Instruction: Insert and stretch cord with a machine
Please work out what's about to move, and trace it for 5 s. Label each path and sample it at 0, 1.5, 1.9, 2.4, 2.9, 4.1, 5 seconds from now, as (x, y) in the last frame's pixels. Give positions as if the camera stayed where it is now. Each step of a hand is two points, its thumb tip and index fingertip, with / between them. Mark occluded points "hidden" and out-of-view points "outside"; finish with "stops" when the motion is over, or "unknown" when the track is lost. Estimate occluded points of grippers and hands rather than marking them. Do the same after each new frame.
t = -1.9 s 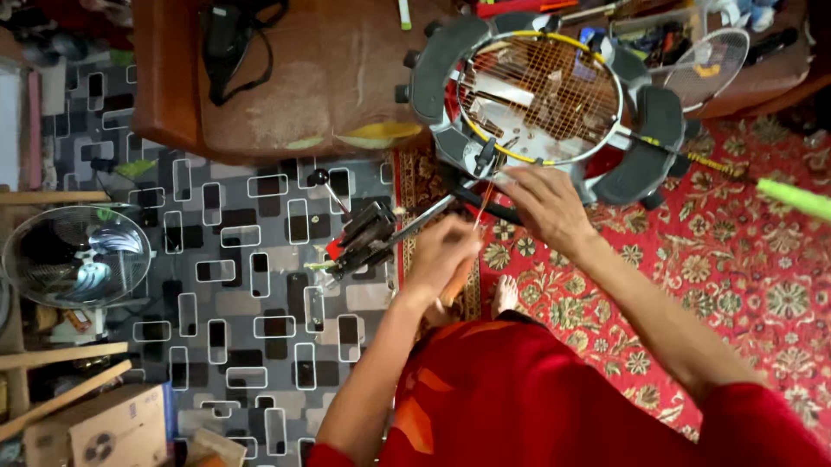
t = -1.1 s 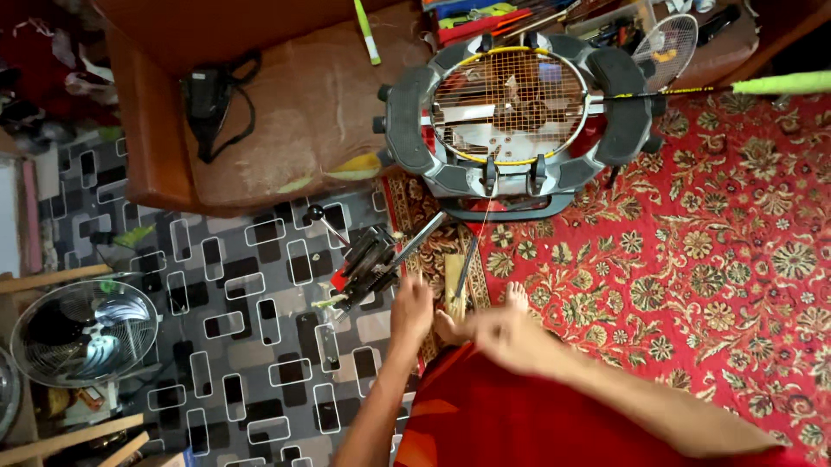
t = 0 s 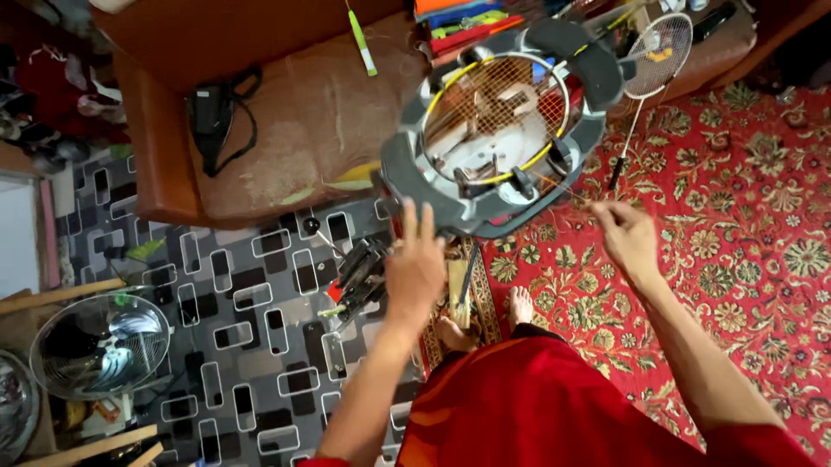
thin orange racket string: (576, 197) (472, 178) (461, 240) (475, 244) (462, 239) (474, 248) (492, 182)
left hand: (438, 239)/(429, 202) (503, 189)/(489, 187) (448, 300)/(446, 294) (400, 415)/(399, 417) (442, 266)/(441, 250) (419, 319)/(417, 295) (492, 182)/(483, 181)
right hand: (594, 211)/(588, 208) (565, 150)/(575, 134) (479, 223)/(475, 227) (491, 212)/(481, 200) (458, 298)/(441, 294) (515, 220)/(501, 212) (500, 229)/(501, 198)

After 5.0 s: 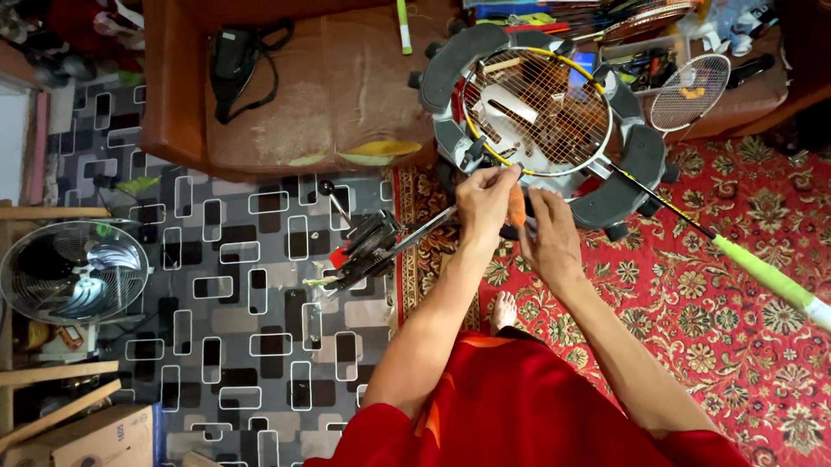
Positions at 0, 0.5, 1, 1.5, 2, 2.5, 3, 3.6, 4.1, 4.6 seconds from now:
orange-handled awl: (517, 205) hidden hidden hidden hidden hidden (511, 209) hidden hidden (397, 369)
thin orange racket string: (523, 173) (471, 235) (470, 247) (529, 208) (631, 223) (570, 199) (502, 171) (457, 251) (482, 225) (464, 250)
left hand: (524, 171)/(514, 170) (418, 322)/(423, 307) (385, 406)/(392, 407) (408, 326)/(407, 340) (470, 268)/(469, 262) (498, 214)/(499, 207) (507, 177)/(505, 179) (399, 345)/(402, 328) (369, 411)/(376, 393) (391, 348)/(394, 343)
right hand: (521, 221)/(530, 190) (488, 217)/(488, 194) (497, 215)/(487, 210) (555, 225)/(544, 221) (662, 243)/(693, 241) (581, 182)/(598, 168) (630, 145)/(638, 138) (491, 205)/(486, 202) (507, 210)/(499, 207) (614, 195)/(634, 181)

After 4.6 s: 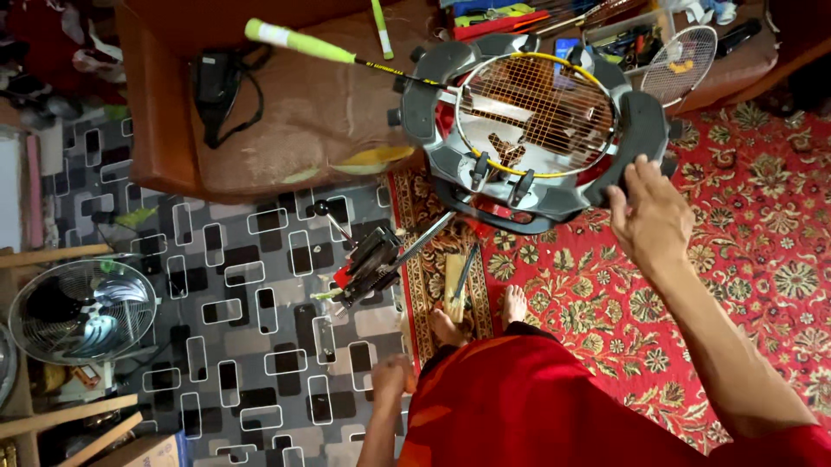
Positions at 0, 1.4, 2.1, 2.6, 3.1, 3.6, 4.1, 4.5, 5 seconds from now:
orange-handled awl: (410, 380) (495, 200) (501, 244) (444, 328) (410, 378) (431, 336) (460, 281) (492, 220) hidden
thin orange racket string: (465, 253) (519, 178) (517, 194) (477, 246) (472, 251) (475, 232) (479, 206) (485, 175) (477, 208)
left hand: (402, 360)/(405, 354) (504, 172)/(502, 184) (506, 209)/(504, 218) (409, 424)/(409, 405) (407, 366)/(409, 365) (451, 325)/(448, 315) (467, 202)/(458, 188) (484, 184)/(480, 178) (479, 233)/(479, 232)
right hand: (609, 187)/(629, 171) (506, 204)/(544, 170) (507, 201)/(531, 177) (497, 209)/(508, 198) (501, 202)/(519, 198) (599, 167)/(618, 148) (559, 171)/(578, 161) (609, 143)/(624, 136) (516, 204)/(514, 215)

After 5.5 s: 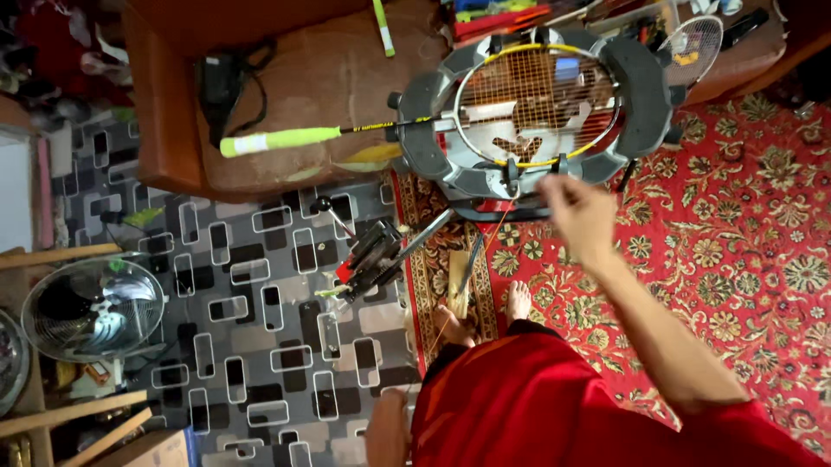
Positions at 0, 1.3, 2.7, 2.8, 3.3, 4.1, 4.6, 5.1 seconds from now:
orange-handled awl: hidden hidden (484, 239) (467, 287) hidden hidden hidden hidden
thin orange racket string: (497, 231) (499, 229) (496, 187) (480, 218) (491, 263) (498, 250) (468, 248) (472, 231)
left hand: (407, 417)/(408, 404) (466, 277)/(454, 262) (490, 208)/(490, 203) (479, 248)/(485, 248) (462, 362)/(453, 363) (470, 325)/(478, 325) (435, 318)/(422, 309) (469, 318)/(471, 303)
right hand: (544, 184)/(538, 180) (543, 190)/(541, 182) (526, 189)/(520, 170) (516, 208)/(499, 190) (498, 206)/(494, 203) (564, 247)/(554, 244) (560, 221)/(597, 183) (580, 151)/(592, 126)

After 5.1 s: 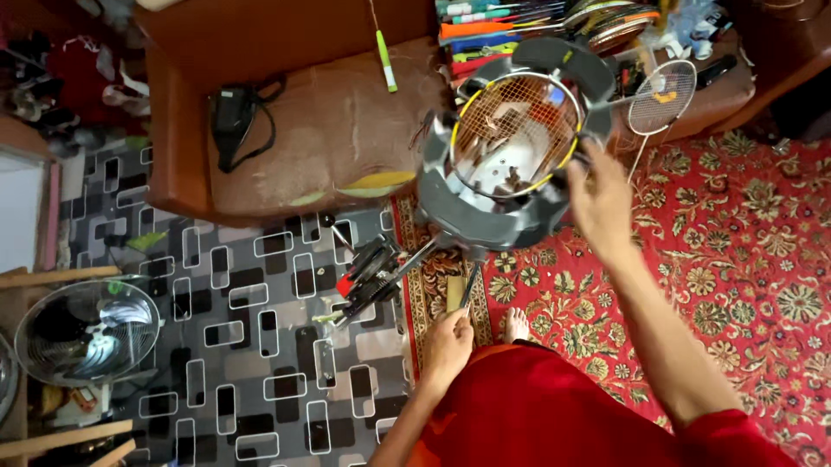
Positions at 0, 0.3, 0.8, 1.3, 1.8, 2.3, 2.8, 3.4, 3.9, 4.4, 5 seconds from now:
orange-handled awl: hidden hidden hidden hidden hidden hidden hidden (480, 226) (486, 209) (415, 412) (391, 410)
thin orange racket string: (467, 244) (470, 229) (477, 197) (495, 183) (494, 176) (493, 172) (485, 180) (511, 212) (501, 213) (475, 265) (485, 237)
left hand: (465, 326)/(467, 313) (476, 302)/(473, 287) (479, 210)/(473, 203) (492, 185)/(493, 183) (491, 183)/(490, 179) (490, 180)/(492, 175) (481, 203)/(472, 191) (484, 198)/(485, 197) (486, 184)/(490, 195) (437, 382)/(440, 375) (395, 384)/(398, 377)
right hand: (563, 163)/(574, 141) (511, 190)/(523, 165) (599, 135)/(596, 138) (603, 118)/(600, 125) (600, 121)/(597, 129) (599, 122)/(598, 129) (596, 118)/(597, 125) (542, 194)/(522, 211) (500, 214)/(496, 236) (500, 209)/(495, 221) (473, 281)/(458, 281)

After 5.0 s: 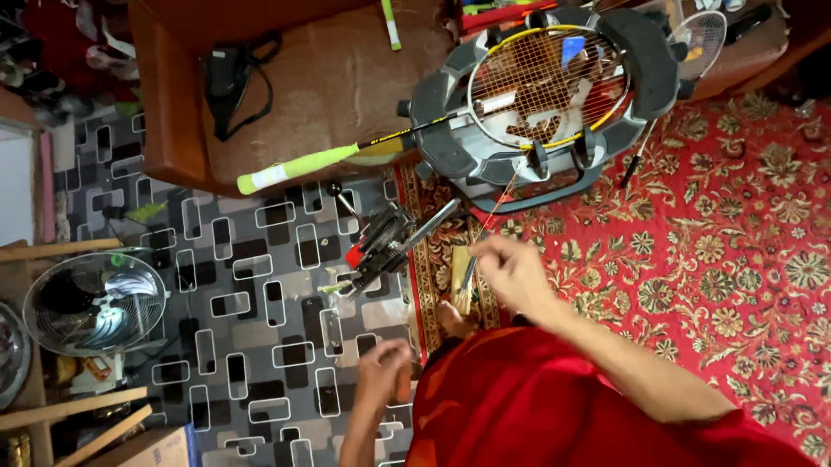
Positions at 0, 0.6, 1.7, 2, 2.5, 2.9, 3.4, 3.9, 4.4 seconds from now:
orange-handled awl: (404, 380) hidden hidden (490, 223) hidden hidden hidden (482, 174) (513, 206)
thin orange racket string: (500, 205) (470, 255) (490, 208) (498, 189) (507, 150) (508, 148) (513, 136) (504, 142) (502, 152)
left hand: (407, 355)/(409, 348) (403, 356)/(395, 357) (444, 298)/(433, 282) (506, 225)/(496, 209) (505, 160)/(501, 150) (504, 163)/(505, 155) (511, 145)/(515, 141) (500, 150)/(499, 148) (511, 170)/(494, 160)
right hand: (490, 251)/(473, 252) (648, 121)/(659, 102) (605, 103)/(593, 117) (578, 125)/(576, 147) (517, 161)/(523, 143) (516, 161)/(525, 142) (514, 162)/(523, 142) (517, 160)/(524, 141) (523, 156)/(526, 138)

